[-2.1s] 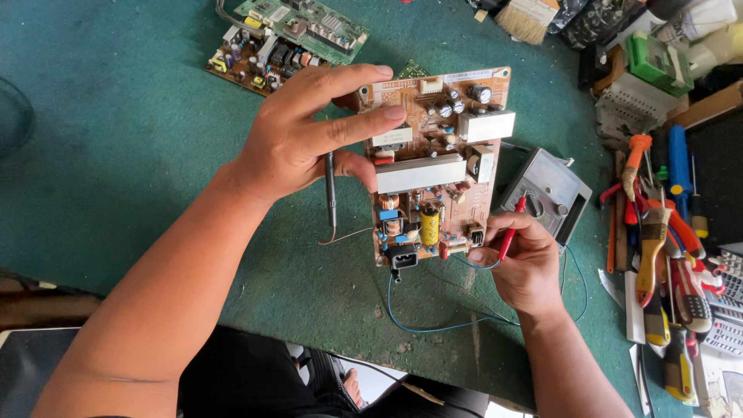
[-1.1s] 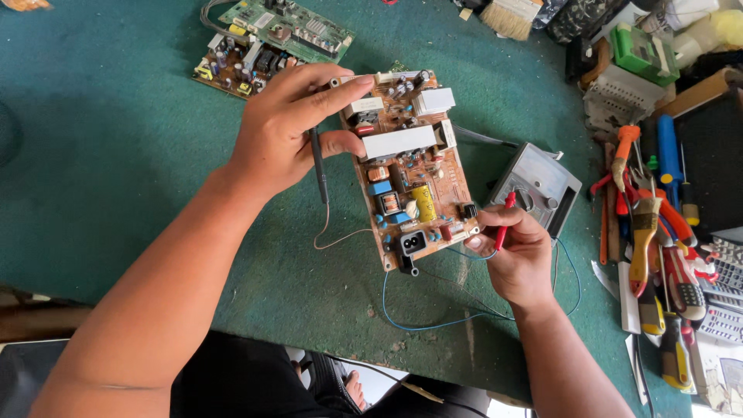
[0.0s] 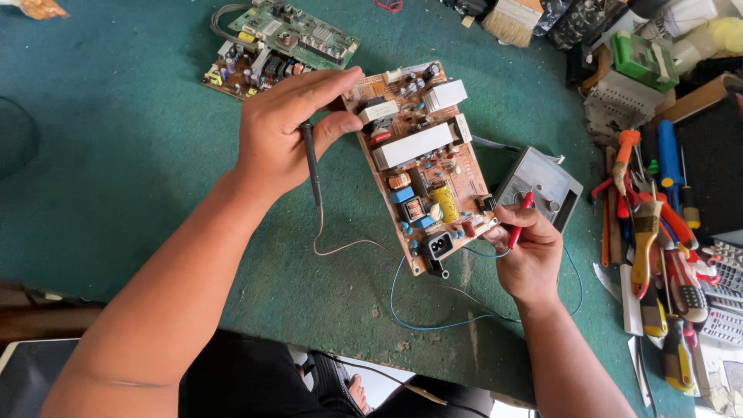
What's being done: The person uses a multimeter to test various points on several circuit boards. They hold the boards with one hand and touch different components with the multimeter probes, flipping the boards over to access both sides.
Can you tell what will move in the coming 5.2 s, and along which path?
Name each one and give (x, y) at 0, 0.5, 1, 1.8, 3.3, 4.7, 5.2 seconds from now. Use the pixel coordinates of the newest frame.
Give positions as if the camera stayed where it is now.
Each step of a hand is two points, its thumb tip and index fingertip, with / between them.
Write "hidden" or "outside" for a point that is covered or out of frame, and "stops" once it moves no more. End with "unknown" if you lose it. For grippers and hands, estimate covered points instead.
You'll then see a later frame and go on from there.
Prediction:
black multimeter probe: (312, 165) (317, 179) (329, 201) (328, 214) (323, 215) (303, 176) (309, 174)
red multimeter probe: (520, 221) (512, 216) (502, 216) (514, 211) (515, 211) (519, 217) (512, 218)
left hand: (359, 118)/(353, 75) (372, 146)/(355, 94) (387, 165)/(370, 118) (386, 181)/(374, 139) (381, 183)/(371, 149) (350, 145)/(335, 100) (350, 117)/(347, 83)
right hand: (488, 233)/(500, 216) (484, 226)/(494, 210) (479, 219)/(483, 200) (486, 220)/(494, 200) (482, 218)/(496, 200) (489, 231)/(495, 214) (485, 228)/(487, 217)

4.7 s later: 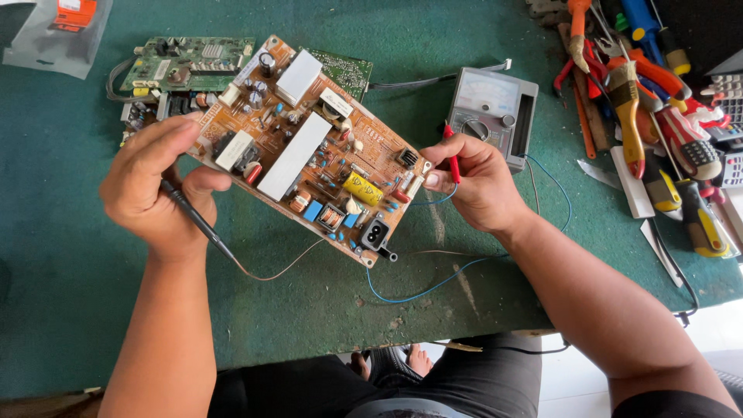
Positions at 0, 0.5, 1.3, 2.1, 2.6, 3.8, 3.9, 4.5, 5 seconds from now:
black multimeter probe: (195, 217) (198, 214) (144, 201) (143, 221) (137, 221) (133, 221) (133, 221) (146, 218) (152, 215)
red multimeter probe: (453, 154) (451, 157) (439, 174) (445, 172) (443, 177) (442, 177) (442, 177) (440, 178) (436, 180)
left hand: (228, 167)/(190, 131) (209, 142)/(192, 109) (186, 124)/(196, 119) (193, 141)/(194, 123) (182, 138)/(190, 124) (184, 138)/(190, 121) (183, 139)/(192, 124) (179, 131)/(185, 118) (181, 126)/(188, 118)
right hand: (428, 181)/(430, 161) (427, 179)/(426, 166) (411, 192)/(412, 180) (417, 191)/(422, 175) (414, 200)/(420, 182) (412, 200)/(421, 184) (413, 199)/(420, 184) (411, 202)/(418, 187) (407, 203)/(410, 188)

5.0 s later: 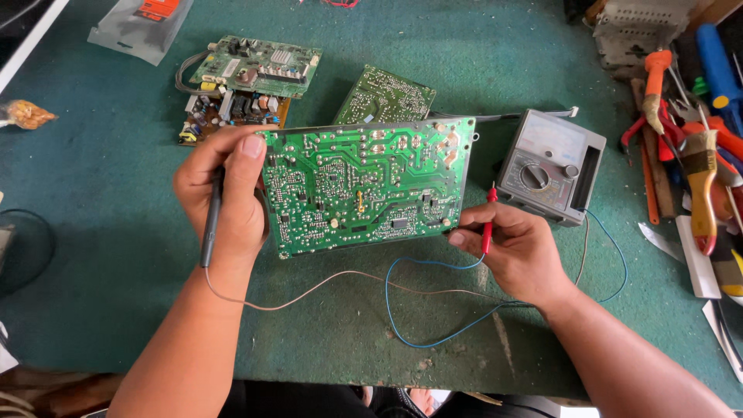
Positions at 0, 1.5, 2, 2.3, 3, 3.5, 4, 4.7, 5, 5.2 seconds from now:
large brown and green power circuit board: (362, 186) (370, 188) (374, 187) (380, 183) (436, 202) (456, 206) (444, 204) (392, 364) (418, 294) (408, 298)
black multimeter probe: (212, 219) (215, 228) (218, 227) (217, 228) (248, 267) (295, 300) (295, 299) outside (288, 336) (288, 354)
red multimeter probe: (489, 222) (489, 220) (490, 218) (494, 214) (610, 205) (686, 228) (681, 219) outside (558, 365) (548, 360)
left hand: (257, 136)/(264, 128) (260, 146)/(268, 138) (261, 148)/(270, 140) (263, 149)/(273, 142) (314, 213)/(324, 203) (339, 241)/(348, 237) (340, 244)/(342, 232) (235, 382)/(254, 366) (316, 301)/(324, 307) (299, 311)/(300, 283)
right hand: (454, 240)/(460, 225) (455, 237)/(462, 224) (456, 233)/(461, 221) (462, 231)/(470, 217) (562, 182)/(556, 188) (635, 183)/(627, 192) (624, 181)/(615, 189) outside (520, 364)/(522, 356) (504, 357)/(512, 352)

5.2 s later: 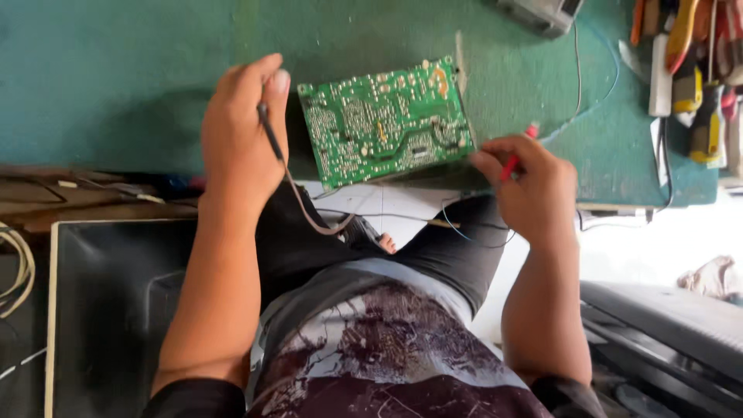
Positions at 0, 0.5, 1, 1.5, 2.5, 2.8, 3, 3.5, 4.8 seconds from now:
large brown and green power circuit board: (388, 123) (390, 113) (394, 124) (390, 80) (390, 80) (390, 80) (390, 80) (384, 92) (403, 89)
black multimeter probe: (269, 132) (392, 233) (242, 116) (276, 178) (232, 120) (257, 174) (246, 115) (270, 111) (260, 149)
red multimeter probe: (518, 156) (456, 246) (517, 185) (581, 121) (530, 162) (495, 187) (476, 199) (506, 130) (514, 128)
left hand: (279, 78)/(277, 59) (383, 226)/(400, 172) (270, 87)/(274, 61) (310, 155)/(318, 132) (261, 100)/(270, 68) (319, 172)/(342, 145) (268, 99)/(285, 76) (297, 109)/(282, 70) (293, 126)/(258, 88)
right hand: (477, 158)/(486, 154) (405, 258)/(397, 250) (473, 185)/(496, 153) (570, 80)/(555, 75) (460, 188)/(499, 151) (448, 229)/(448, 180) (455, 207)/(441, 199) (464, 142)/(480, 97) (474, 149)/(487, 102)

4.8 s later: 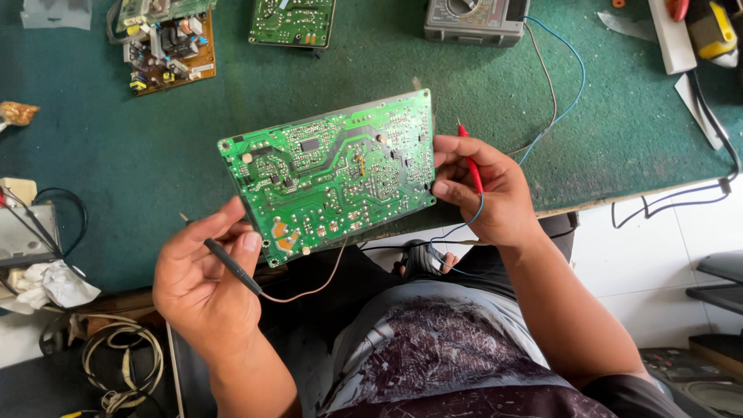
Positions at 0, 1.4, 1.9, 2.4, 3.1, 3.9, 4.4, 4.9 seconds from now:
large brown and green power circuit board: (337, 174) (336, 177) (354, 175) stops
black multimeter probe: (231, 265) (234, 250) (258, 230) (278, 258) (312, 225) (318, 220) stops
red multimeter probe: (470, 160) (470, 165) (474, 164) (509, 228) (440, 194) (422, 206) (420, 203) (420, 198)
left hand: (255, 237)/(218, 222) (257, 227)/(230, 211) (266, 209)/(268, 194) (300, 238)/(301, 208) (327, 206)/(326, 203) (331, 204)/(334, 200) (332, 204)/(334, 200) (337, 206)/(338, 200)
right hand: (436, 191)/(437, 145) (436, 195)/(436, 147) (436, 186)/(441, 145) (487, 199)/(455, 178) (435, 197)/(436, 189) (413, 206)/(419, 204) (408, 202)/(414, 198) (410, 196)/(409, 194)

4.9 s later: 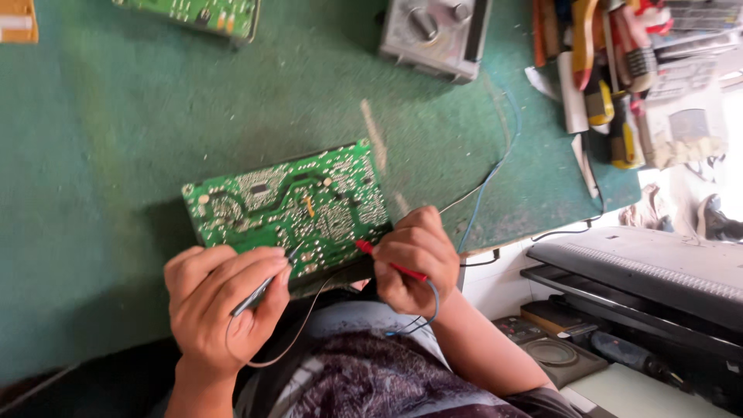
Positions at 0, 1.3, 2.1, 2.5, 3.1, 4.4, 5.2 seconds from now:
red multimeter probe: (391, 261) (393, 259) (392, 261) (363, 259) (366, 258) (373, 257) (373, 257)
right hand: (382, 260)/(376, 254) (376, 258)/(374, 252) (374, 262)/(372, 254) (351, 261)/(348, 252) (349, 262)/(348, 250) (365, 258)/(359, 252) (365, 259)/(359, 252)

